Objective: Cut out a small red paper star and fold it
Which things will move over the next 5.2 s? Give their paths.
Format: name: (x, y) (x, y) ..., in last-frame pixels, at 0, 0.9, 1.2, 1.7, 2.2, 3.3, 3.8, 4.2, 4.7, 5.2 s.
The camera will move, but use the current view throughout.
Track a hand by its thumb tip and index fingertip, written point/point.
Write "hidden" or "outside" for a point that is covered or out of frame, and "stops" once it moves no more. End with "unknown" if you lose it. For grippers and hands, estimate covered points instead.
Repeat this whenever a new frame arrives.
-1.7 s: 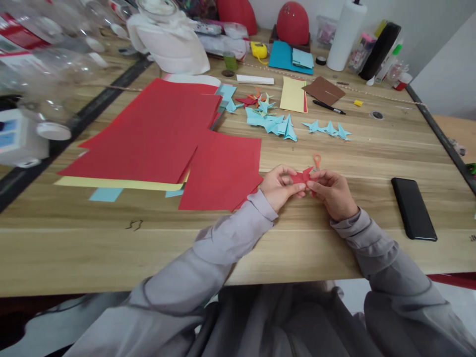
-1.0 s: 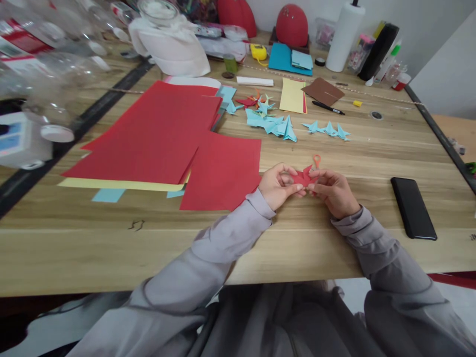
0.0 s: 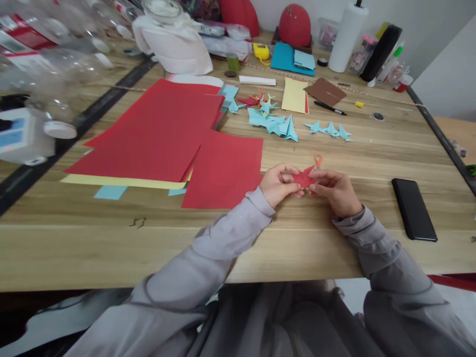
left hand: (304, 187)/(297, 174) (310, 185)/(300, 171) (308, 185)/(295, 163) (311, 189)/(299, 167) (310, 188)/(304, 166) (309, 180)/(308, 174) (309, 177)/(305, 174) (308, 179)/(304, 172) (310, 181)/(305, 173) (311, 182)/(306, 172)
right hand: (308, 188)/(309, 177) (309, 186)/(308, 175) (307, 185)/(311, 180) (305, 186)/(306, 190) (312, 185)/(311, 191) (308, 181)/(310, 187) (308, 183)/(313, 182) (305, 187)/(307, 185) (307, 185)/(307, 182) (309, 183)/(313, 181)

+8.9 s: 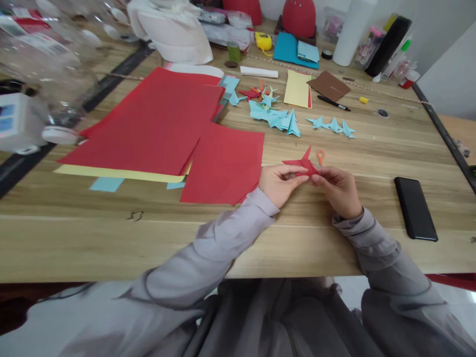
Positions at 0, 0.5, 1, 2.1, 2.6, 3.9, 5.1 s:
right hand: (313, 177)/(311, 174) (310, 180)/(312, 177) (311, 178)/(313, 179) (314, 176)/(317, 174) (314, 177)/(317, 174) (314, 177)/(320, 177) (314, 178)/(320, 177)

